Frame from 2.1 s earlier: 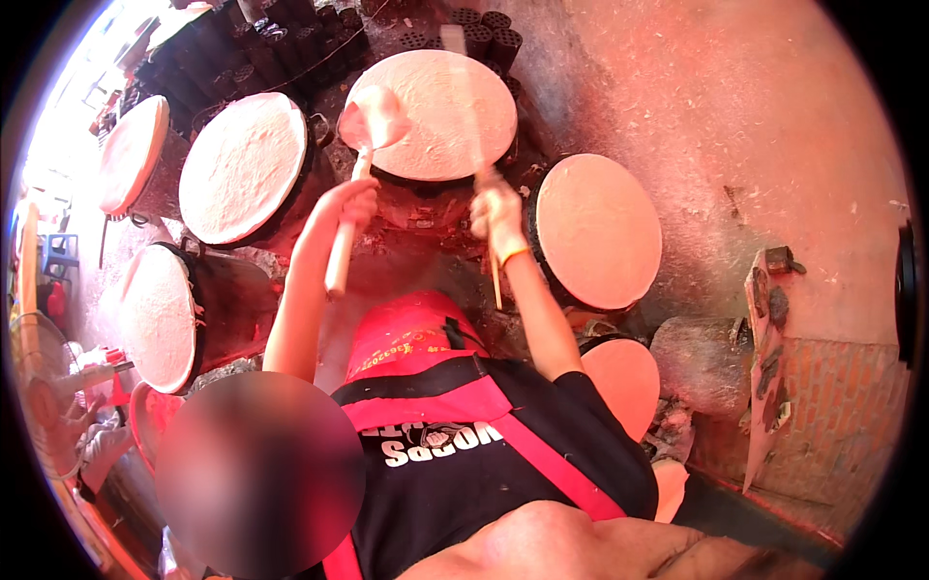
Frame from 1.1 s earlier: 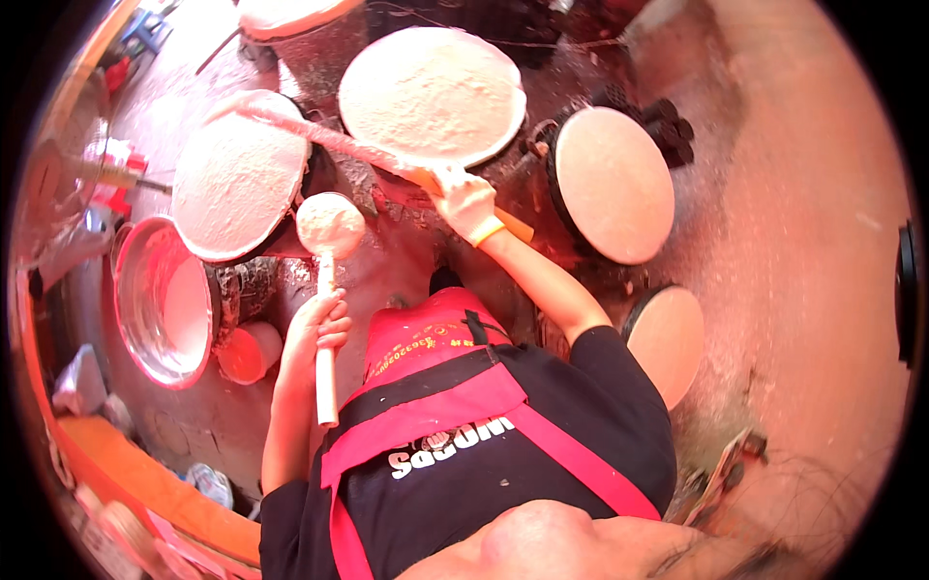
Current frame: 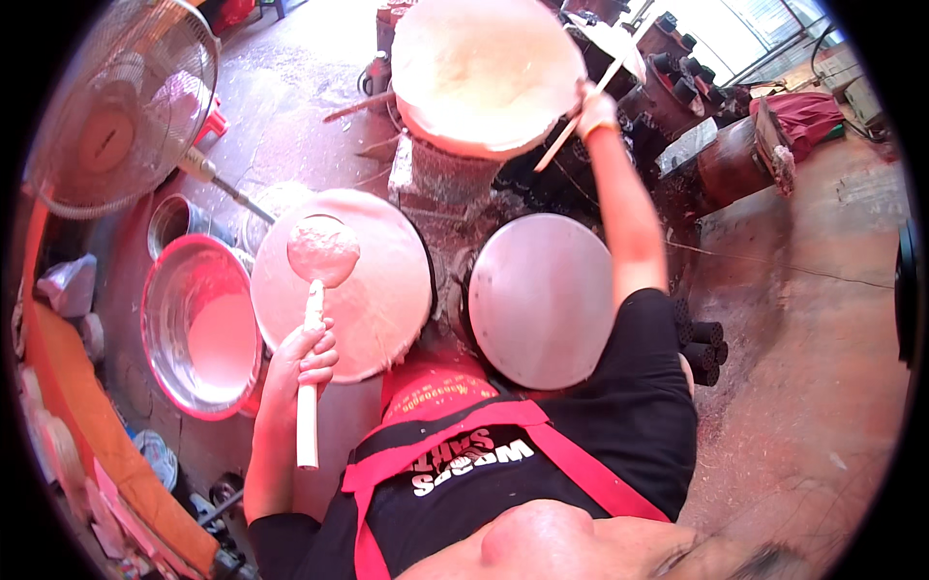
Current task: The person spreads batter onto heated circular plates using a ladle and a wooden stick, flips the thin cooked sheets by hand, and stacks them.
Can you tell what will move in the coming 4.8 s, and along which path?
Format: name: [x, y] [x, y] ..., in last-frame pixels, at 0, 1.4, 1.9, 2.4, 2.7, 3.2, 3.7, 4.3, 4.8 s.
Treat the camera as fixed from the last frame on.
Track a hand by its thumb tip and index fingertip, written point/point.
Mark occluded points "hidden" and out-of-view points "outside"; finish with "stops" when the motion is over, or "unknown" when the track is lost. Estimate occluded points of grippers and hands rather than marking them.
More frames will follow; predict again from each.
metal ladle with pale handle: [314, 309] [599, 309] [573, 277] [465, 373] [437, 395] [399, 422] [407, 459] [405, 471] [387, 405]
long flat wooden stick: [598, 87] [593, 397] [587, 373] [578, 353] [564, 341] [598, 345] [605, 333] [568, 350] [544, 408]
thin round cooked sheet: [486, 72] [471, 104] stops
left hand: [317, 325]/[329, 321] [586, 329]/[580, 320] [566, 307]/[551, 298] [468, 384]/[468, 391] [451, 418]/[441, 422] [422, 432]/[415, 434] [425, 462]/[422, 465] [425, 480]/[420, 478] [396, 432]/[392, 424]
right hand: [582, 80]/[579, 90] [585, 419]/[593, 402] [575, 388]/[583, 376] [574, 362]/[583, 349] [558, 351]/[565, 337] [589, 352]/[592, 336] [604, 343]/[599, 328] [590, 364]/[578, 349] [558, 444]/[553, 429]

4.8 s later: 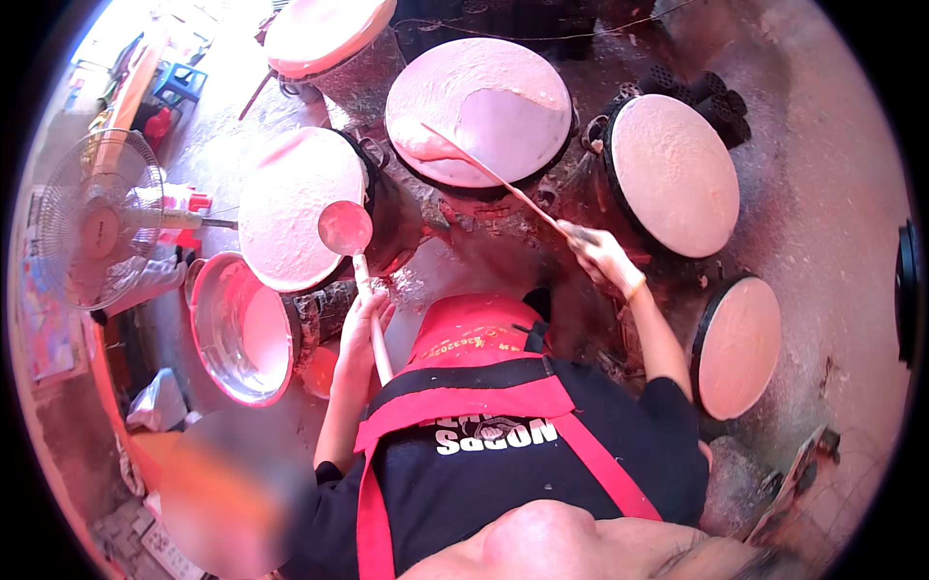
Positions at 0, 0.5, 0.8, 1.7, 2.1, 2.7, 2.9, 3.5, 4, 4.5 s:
metal ladle with pale handle: [360, 271] [312, 351] [317, 345] [390, 286] [415, 278] [395, 263] [397, 262] [420, 173] [413, 172] [391, 303]
long flat wooden stick: [530, 204] [395, 158] [433, 216] [505, 212] [547, 141] [545, 181] [516, 179] [560, 202] [553, 165] [509, 216]
left hand: [381, 295]/[377, 291] [330, 367]/[330, 358] [334, 363]/[335, 353] [411, 313]/[407, 302] [437, 302]/[432, 292] [415, 285]/[414, 284] [417, 283]/[416, 280] [434, 188]/[429, 193] [424, 180]/[430, 184] [394, 312]/[403, 311]
right hand: [570, 237]/[559, 225] [392, 165]/[389, 165] [433, 228]/[430, 228] [527, 229]/[521, 217] [545, 152]/[542, 143] [537, 180]/[540, 167] [517, 193]/[521, 179] [553, 225]/[560, 209] [546, 187]/[541, 177] [532, 245]/[532, 223]

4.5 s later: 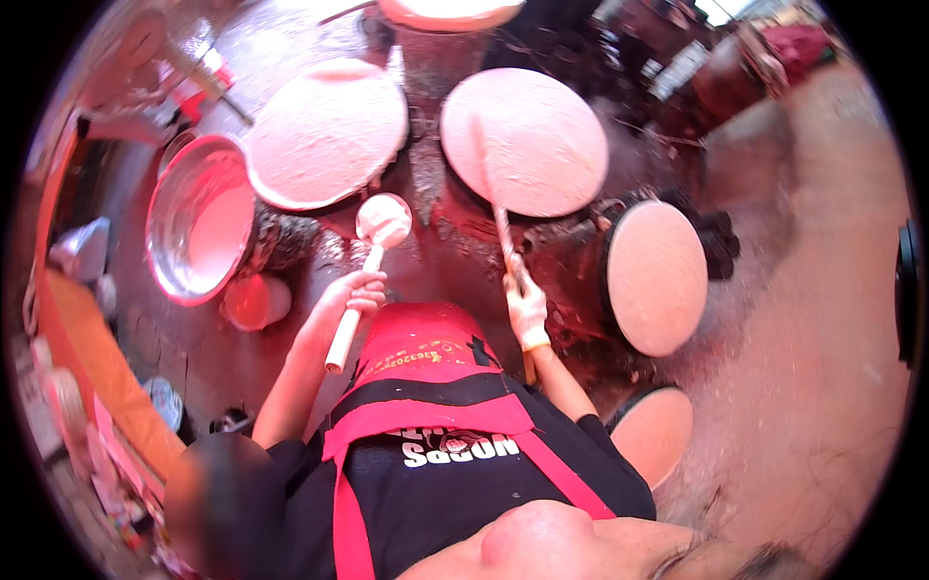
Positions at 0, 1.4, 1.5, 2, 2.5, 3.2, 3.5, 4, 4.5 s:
metal ladle with pale handle: [373, 261] [213, 239] [224, 238] [255, 166] [251, 143] [344, 123] [323, 91] [263, 122] [220, 253]
long flat wooden stick: [505, 239] [368, 4] outside [409, 16] [420, 34] [425, 127] [391, 189] [368, 179] [338, 163]
thin round cooked sheet: [327, 133] [326, 115] [332, 102] [394, 39] outside stops
left hand: [372, 270]/[380, 274] [215, 255]/[224, 243] [225, 253]/[235, 240] [252, 185]/[264, 175] [245, 163]/[260, 153] [341, 132]/[340, 129] [310, 108]/[316, 99] [254, 146]/[255, 142] [230, 262]/[231, 267]
right hand: [513, 274]/[521, 255] [366, 29]/[366, 33] [383, 12]/[382, 15] outside [452, 22]/[448, 19] [426, 155]/[434, 145] [384, 223]/[399, 199] [358, 202]/[371, 183] [333, 172]/[346, 160]

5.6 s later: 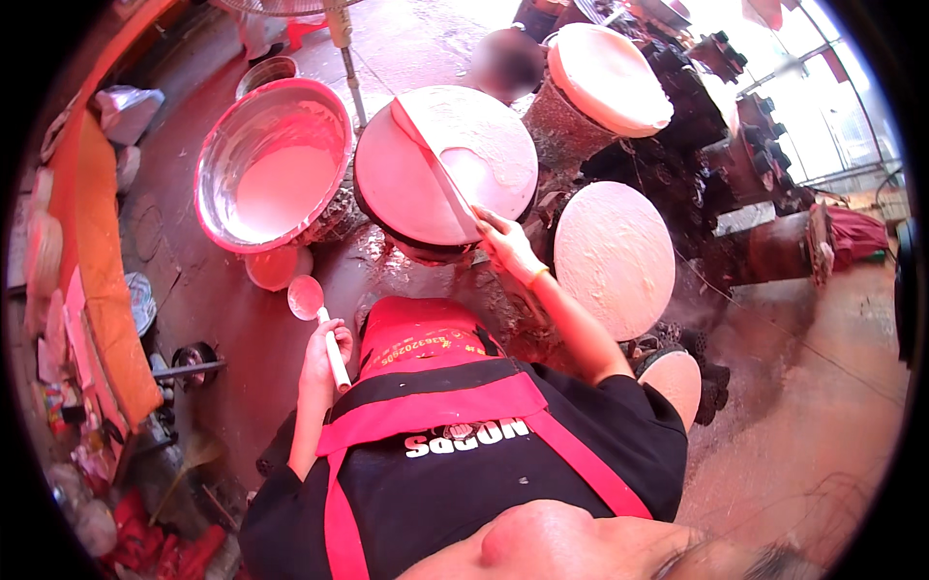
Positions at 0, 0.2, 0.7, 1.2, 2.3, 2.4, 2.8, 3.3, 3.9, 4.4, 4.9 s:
metal ladle with pale handle: [325, 325] [331, 341] [323, 347] [312, 357] [221, 343] [226, 338] [259, 311] [301, 306] [335, 305] [318, 288] [327, 276]
long flat wooden stick: [463, 203] [519, 179] [491, 161] [476, 223] [355, 194] [358, 224] [396, 241] [425, 252] [504, 256] [498, 235] [496, 253]
left hand: [338, 319]/[338, 323] [344, 336]/[346, 339] [354, 362]/[338, 345] [325, 362]/[325, 362] [231, 352]/[236, 348] [237, 347]/[241, 343] [268, 327]/[273, 322] [315, 321]/[317, 316] [351, 318]/[352, 316] [335, 305]/[337, 301] [335, 301]/[336, 296]
right hand: [484, 224]/[478, 209] [525, 187]/[520, 176] [506, 173]/[496, 165] [519, 245]/[503, 234] [351, 194]/[347, 189] [352, 223]/[367, 218] [408, 231]/[397, 238] [430, 273]/[428, 267] [514, 277]/[505, 274] [493, 224]/[500, 206] [482, 263]/[495, 249]

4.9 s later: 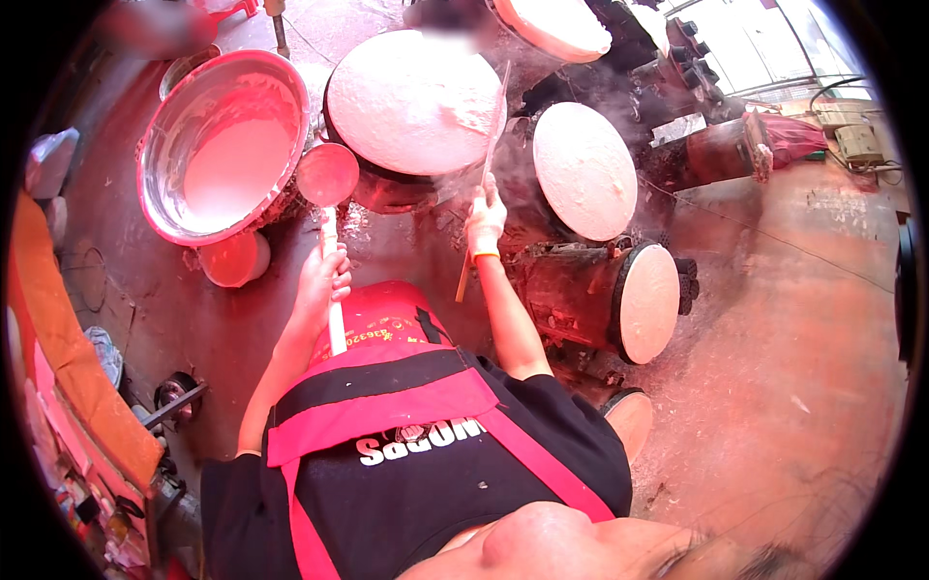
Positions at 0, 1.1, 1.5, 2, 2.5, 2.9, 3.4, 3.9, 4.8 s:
metal ladle with pale handle: [330, 228] [349, 177] [368, 157] [264, 225] [474, 263] [582, 346] [635, 367] [634, 419] [556, 468]
long flat wooden stick: [485, 177] [474, 211] [423, 201] [465, 213] [553, 328] [615, 399] [646, 423] outside outside
thin round cooked sheet: [630, 423] [630, 423] [630, 423] [630, 423] [630, 423] [630, 423] [627, 450] outside outside
left hand: [345, 251]/[342, 246] [361, 194]/[356, 201] [376, 149]/[376, 155] [274, 236]/[272, 240] [463, 266]/[470, 274] [578, 344]/[578, 353] [631, 369]/[628, 373] [632, 416]/[628, 422] [560, 461]/[555, 469]
right hand: [475, 188]/[482, 174] [487, 245]/[487, 225] [434, 238]/[429, 220] [457, 238]/[473, 223] [532, 341]/[537, 343] [599, 409]/[604, 417] [631, 437]/[622, 440] outside outside

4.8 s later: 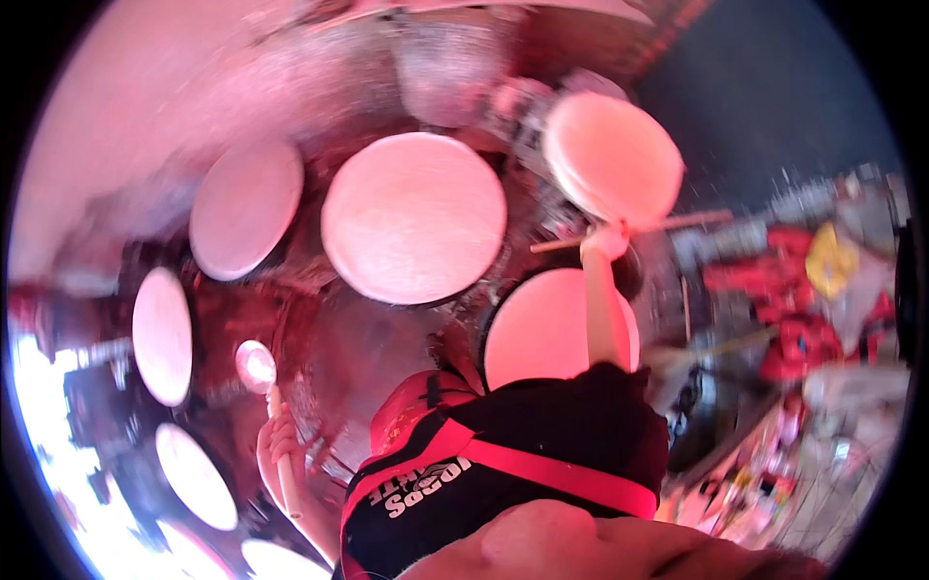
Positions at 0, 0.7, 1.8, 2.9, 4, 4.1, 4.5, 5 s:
metal ladle with pale handle: [274, 405] outside [403, 557] outside [176, 224] [206, 198] [262, 175] [184, 137]
long flat wooden stick: [631, 231] [363, 579] [373, 574] outside [263, 239] [272, 191] [318, 234] [291, 226]
left hand: [266, 427]/[275, 413] outside [407, 553]/[407, 552] outside [189, 240]/[185, 240] [217, 213]/[210, 204] [265, 199]/[265, 189] [173, 161]/[175, 159]
right hand: [614, 217]/[611, 214] outside/[360, 576] [374, 577]/[367, 571] outside [279, 259]/[255, 231] [287, 216]/[275, 185] [319, 254]/[319, 228] [287, 244]/[295, 227]

